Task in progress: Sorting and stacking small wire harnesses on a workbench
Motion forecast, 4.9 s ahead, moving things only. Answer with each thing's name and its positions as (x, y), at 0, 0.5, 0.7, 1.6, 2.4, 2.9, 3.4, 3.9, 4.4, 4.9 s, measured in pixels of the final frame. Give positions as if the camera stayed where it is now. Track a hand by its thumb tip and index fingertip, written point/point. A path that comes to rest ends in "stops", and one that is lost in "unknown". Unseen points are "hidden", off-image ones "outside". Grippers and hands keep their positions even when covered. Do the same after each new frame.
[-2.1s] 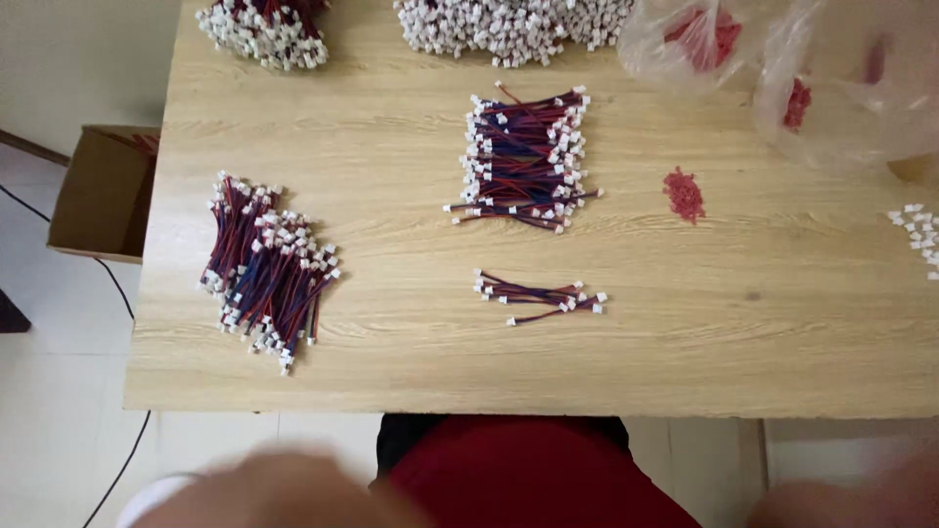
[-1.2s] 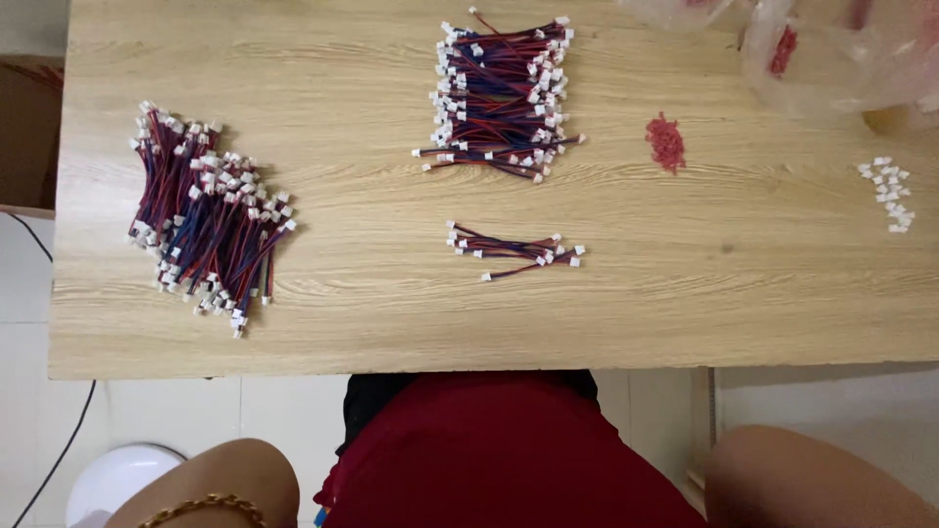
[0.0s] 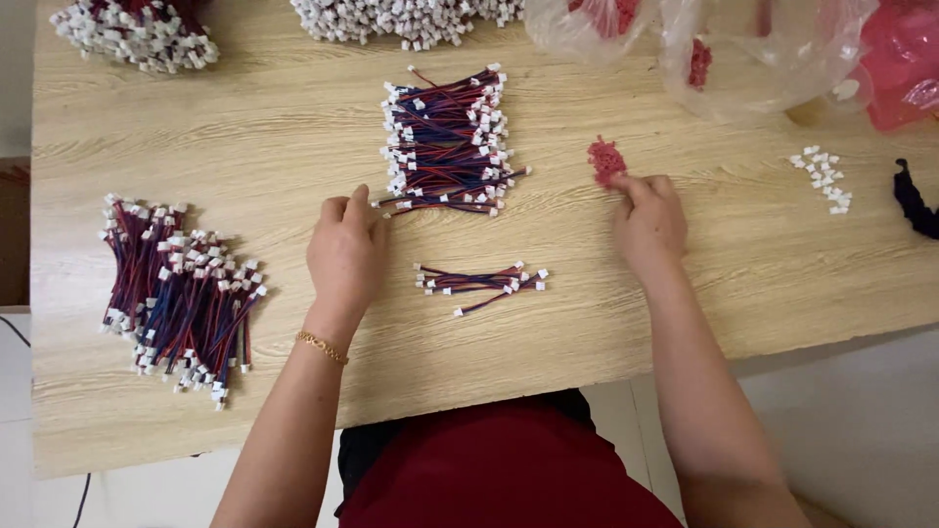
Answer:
small bundle of wire harnesses: (481, 283) (481, 283) (481, 283) (480, 291) (728, 236) stops
red and blue wire harness: hidden hidden hidden hidden (432, 211) (429, 216) (446, 250) (465, 251) (448, 259) (433, 277)
left hand: (382, 224)/(362, 192) (379, 219)/(375, 204) (381, 220)/(379, 212) (381, 257)/(371, 223) (380, 229)/(378, 220) (380, 233)/(374, 221) (408, 271)/(406, 260) (418, 276)/(420, 264) (418, 269)/(420, 259) (418, 270)/(406, 248)
right hand: (626, 205)/(618, 188) (611, 206)/(616, 196) (597, 205)/(607, 199) (494, 296)/(495, 284) (675, 219)/(679, 210) (610, 227)/(601, 217) (582, 217)/(588, 218) (491, 287)/(487, 267) (441, 280)/(442, 270) (429, 279)/(423, 270)

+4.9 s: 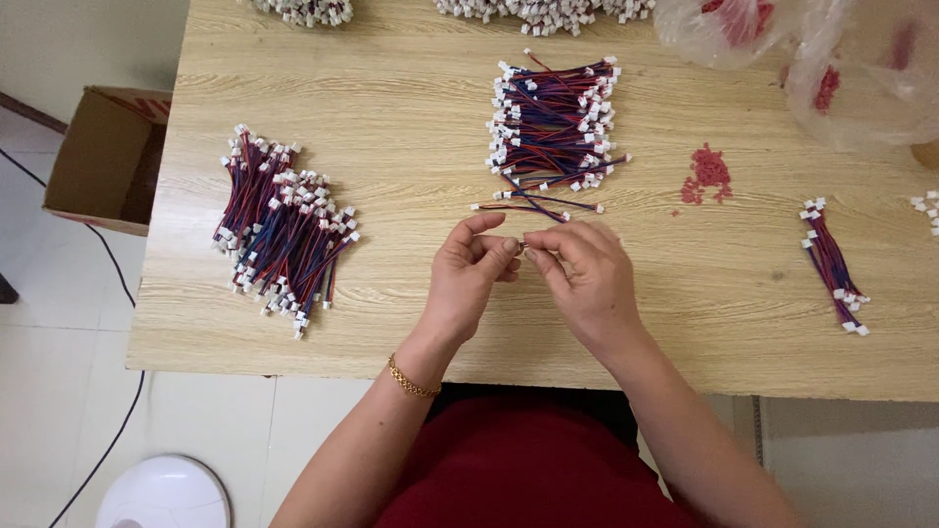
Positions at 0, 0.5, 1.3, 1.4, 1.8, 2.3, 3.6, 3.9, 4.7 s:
red and blue wire harness: (534, 246) (542, 254) (534, 263) (537, 267) (543, 274) (544, 269) (554, 273) stops
red and blue wire harness: (521, 208) (521, 208) (521, 208) (521, 208) (521, 208) (538, 212) (552, 212) (546, 228) (541, 251)
left hand: (511, 242)/(501, 220) (517, 250)/(509, 221) (519, 259)/(513, 226) (522, 263)/(517, 230) (524, 271)/(520, 236) (526, 223)/(523, 211) (522, 221)/(526, 206) (526, 234)/(524, 212) (529, 250)/(521, 217)
right hand: (529, 248)/(526, 238) (527, 260)/(528, 245) (524, 271)/(527, 261) (523, 276)/(527, 265) (534, 279)/(530, 268) (557, 263)/(550, 251) (567, 236)/(569, 218) (545, 243)/(544, 224) (531, 258)/(537, 246)

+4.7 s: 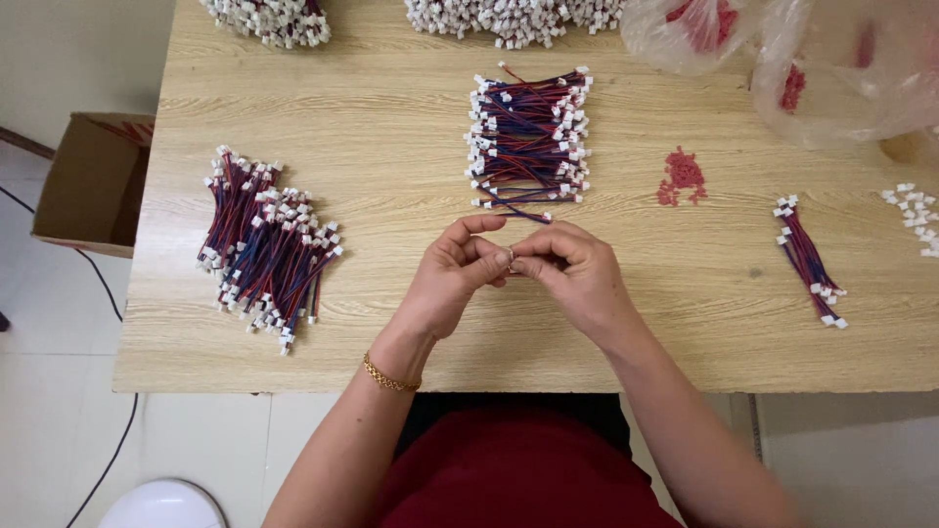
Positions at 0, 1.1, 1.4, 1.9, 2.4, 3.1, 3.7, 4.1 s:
red and blue wire harness: hidden (507, 215) (506, 217) (522, 209) (525, 213) (520, 230) (527, 236) (519, 227)
left hand: (508, 256)/(499, 224) (463, 239)/(464, 218) (459, 232)/(453, 219) (479, 229)/(476, 212) (490, 225)/(490, 217) (504, 235)/(494, 211) (506, 242)/(497, 219) (477, 227)/(481, 215)
right hand: (508, 264)/(513, 252) (542, 248)/(532, 239) (656, 224)/(678, 208) (672, 234)/(675, 221) (659, 220)/(665, 222) (523, 237)/(522, 224) (518, 245)/(515, 237) (555, 237)/(546, 226)

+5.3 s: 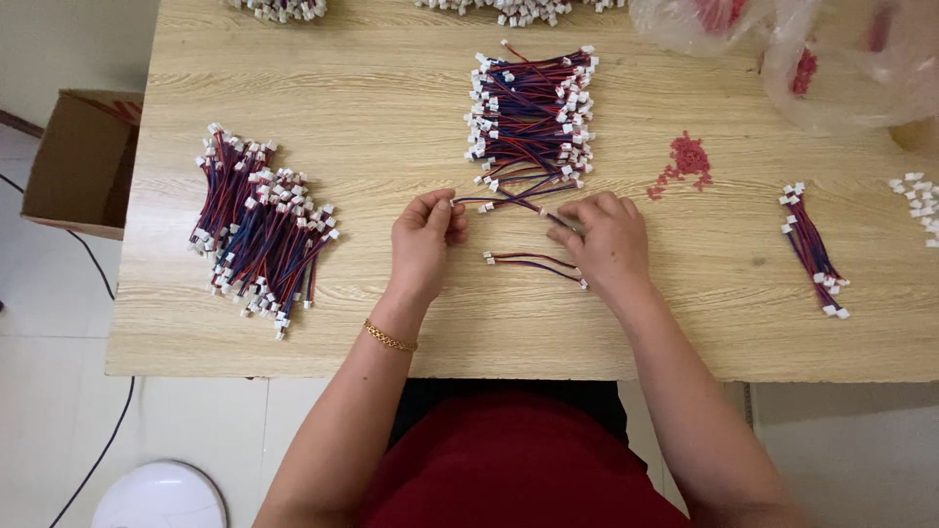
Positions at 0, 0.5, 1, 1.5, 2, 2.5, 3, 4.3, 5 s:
red and blue wire harness: (499, 199) (526, 232) (506, 211) (504, 233) (516, 223) (533, 232) (545, 248) (535, 230) (535, 230)
left hand: (445, 203)/(454, 195) (472, 221)/(481, 213) (450, 204)/(457, 195) (454, 213)/(461, 206) (466, 216)/(473, 207) (489, 226)/(492, 216) (500, 250)/(504, 239) (488, 228)/(492, 219) (487, 226)/(491, 216)
right hand: (556, 228)/(562, 217) (600, 217)/(589, 209) (566, 218)/(551, 200) (567, 216)/(542, 193) (674, 221)/(672, 208) (653, 206)/(668, 198) (664, 205)/(667, 201) (623, 202)/(627, 199) (619, 195)/(623, 196)

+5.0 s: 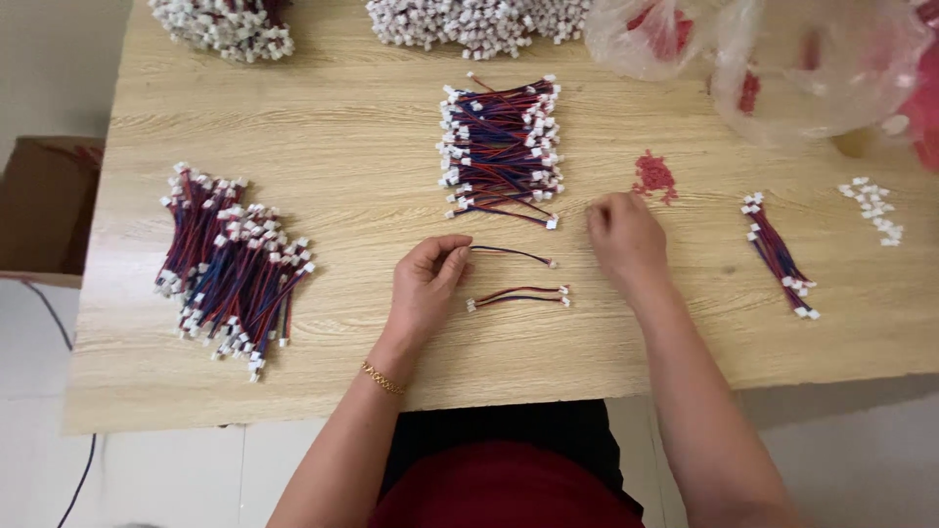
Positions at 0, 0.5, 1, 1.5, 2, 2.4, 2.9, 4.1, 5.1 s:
red and blue wire harness: (512, 251) (482, 249) (485, 251) (486, 257) (488, 258) (491, 259) (505, 253) (529, 278) (529, 278)
left hand: (464, 250)/(467, 240) (459, 250)/(464, 242) (470, 251)/(454, 223) (462, 256)/(449, 227) (461, 259)/(449, 230) (470, 263)/(456, 231) (468, 250)/(468, 234) (469, 217)/(469, 210) (465, 216)/(467, 211)
right hand: (590, 213)/(594, 214) (486, 271)/(483, 254) (478, 253)/(478, 248) (468, 260)/(470, 250) (473, 261)/(469, 253) (481, 270)/(473, 260) (495, 259)/(484, 250) (598, 229)/(603, 218) (608, 225)/(613, 218)

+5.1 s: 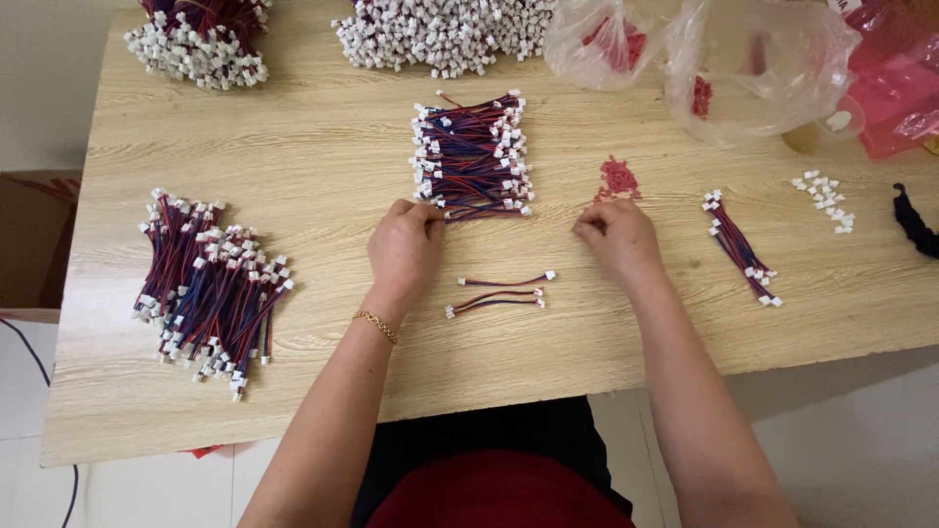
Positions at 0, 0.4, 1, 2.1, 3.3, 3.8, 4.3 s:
red and blue wire harness: (484, 214) (480, 211) (479, 219) (487, 222) (519, 243) (549, 242) (532, 255)
left hand: (440, 225)/(441, 220) (433, 222)/(435, 212) (430, 229)/(435, 213) (441, 215)/(439, 202) (492, 239)/(482, 221) (518, 240)/(510, 222) (510, 254)/(501, 236)
right hand: (578, 227)/(582, 219) (594, 217)/(595, 215) (595, 217)/(593, 205) (536, 229)/(536, 218) (510, 252)/(516, 241) (537, 248)/(539, 236) (524, 261)/(518, 250)

